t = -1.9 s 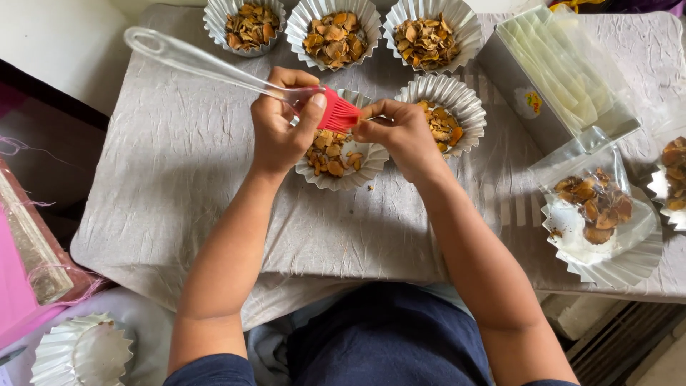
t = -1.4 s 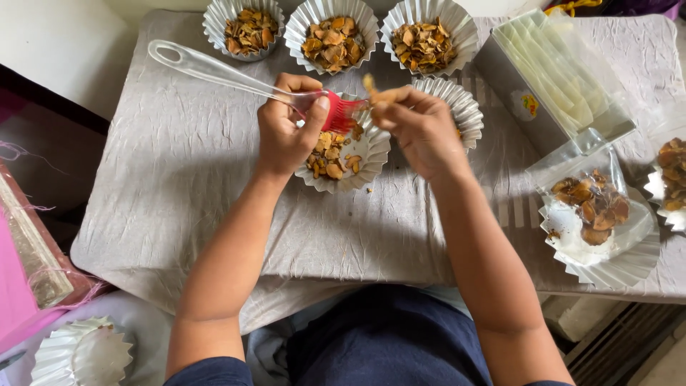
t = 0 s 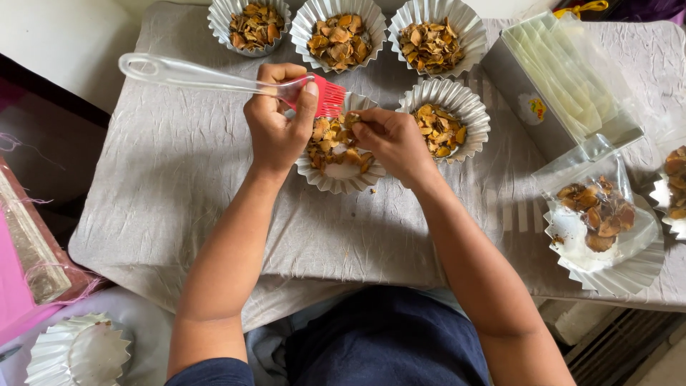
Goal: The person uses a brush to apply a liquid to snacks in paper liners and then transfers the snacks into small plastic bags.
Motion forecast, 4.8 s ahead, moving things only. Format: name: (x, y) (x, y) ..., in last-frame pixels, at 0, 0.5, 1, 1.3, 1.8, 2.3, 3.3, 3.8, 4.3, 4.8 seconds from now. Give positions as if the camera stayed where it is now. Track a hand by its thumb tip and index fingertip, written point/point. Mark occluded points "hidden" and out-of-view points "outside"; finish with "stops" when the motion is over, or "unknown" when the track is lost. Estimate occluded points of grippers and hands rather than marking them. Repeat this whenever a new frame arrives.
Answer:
red silicone brush with clear handle: (234, 83) (263, 95) (255, 86) (256, 85) (254, 85) (242, 82) (248, 75) (247, 76) (258, 86) (237, 78)
dried brown snack slice: (353, 118) (368, 103) (436, 82) hidden hidden hidden hidden hidden hidden hidden
dried brown snack slice: hidden hidden hidden hidden hidden hidden hidden (350, 145) (374, 108) hidden
left hand: (312, 87)/(305, 78) (329, 98)/(322, 85) (326, 96)/(318, 88) (324, 94)/(317, 85) (322, 92)/(314, 83) (317, 90)/(311, 80) (320, 88)/(314, 82) (321, 90)/(314, 81) (331, 99)/(325, 92) (312, 85)/(303, 76)
right hand: (355, 131)/(347, 122) (370, 110)/(362, 104) (437, 97)/(429, 89) (413, 111)/(412, 92) (335, 164)/(330, 144) (353, 139)/(347, 129) (346, 163)/(352, 141) (362, 147)/(349, 141) (385, 112)/(384, 102) (352, 144)/(332, 120)

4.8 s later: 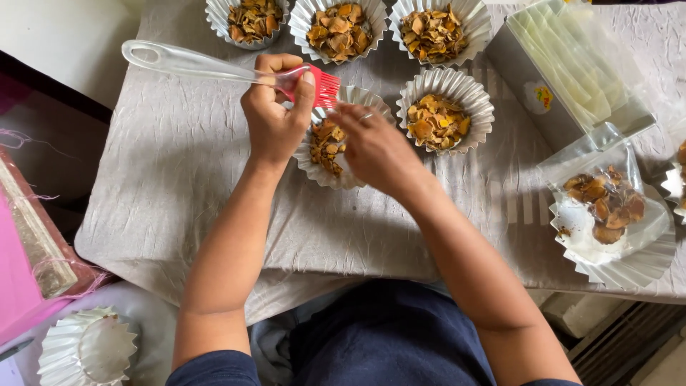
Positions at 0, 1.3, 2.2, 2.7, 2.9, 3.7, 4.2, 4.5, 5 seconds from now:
red silicone brush with clear handle: (232, 72) (240, 81) (265, 86) (267, 87) (262, 84) (251, 84) (257, 86) (256, 88) (236, 85)
left hand: (308, 77)/(299, 68) (322, 88)/(314, 75) (324, 86)/(320, 80) (326, 87)/(321, 78) (327, 88)/(321, 78) (314, 82)/(308, 71) stops
right hand: (352, 138)/(331, 114) (361, 110)/(358, 98) (430, 96)/(420, 81) (365, 139)/(349, 115) (358, 134)/(354, 126) (434, 89)/(438, 102) (353, 155)/(355, 129) (361, 161)/(365, 157) (356, 125)/(353, 120)

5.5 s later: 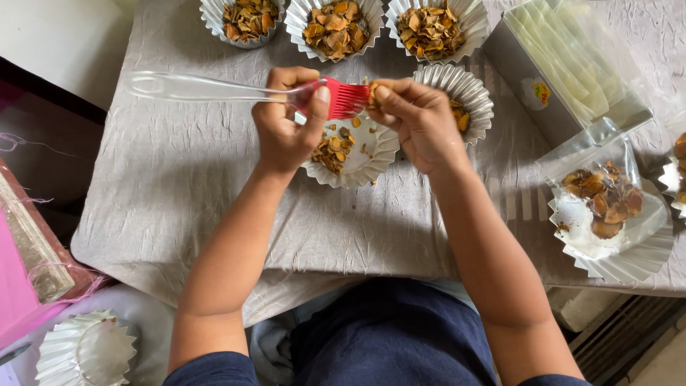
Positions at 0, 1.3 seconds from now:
red silicone brush with clear handle: (247, 93) (237, 77)
left hand: (324, 94)/(318, 83) (315, 83)/(307, 74)
right hand: (382, 98)/(374, 93) (364, 126)/(354, 113)

